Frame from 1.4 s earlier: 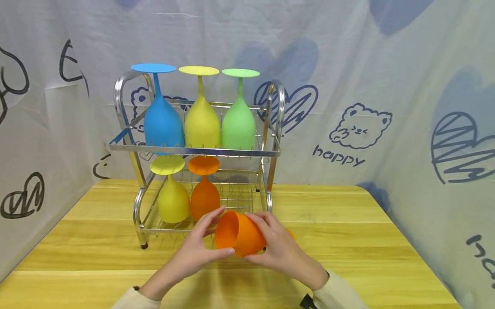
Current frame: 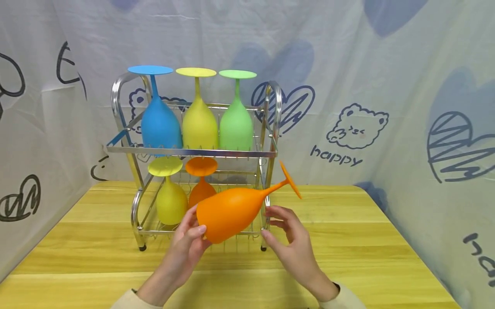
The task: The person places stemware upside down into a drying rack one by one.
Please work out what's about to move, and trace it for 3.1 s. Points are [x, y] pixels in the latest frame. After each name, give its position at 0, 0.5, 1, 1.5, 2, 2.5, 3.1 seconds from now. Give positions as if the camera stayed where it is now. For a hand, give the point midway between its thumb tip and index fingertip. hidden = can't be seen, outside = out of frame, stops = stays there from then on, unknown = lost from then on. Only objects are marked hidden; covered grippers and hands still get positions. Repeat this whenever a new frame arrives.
orange plastic wine glass: [234, 211] [244, 217] [249, 209] [243, 207] [235, 203] [235, 199] [234, 198]
left hand: [209, 210] [220, 214] [203, 205] [139, 191] [137, 195] stops
right hand: [262, 216] [255, 205] [254, 201] [241, 199] [232, 196] [234, 190] [234, 189]

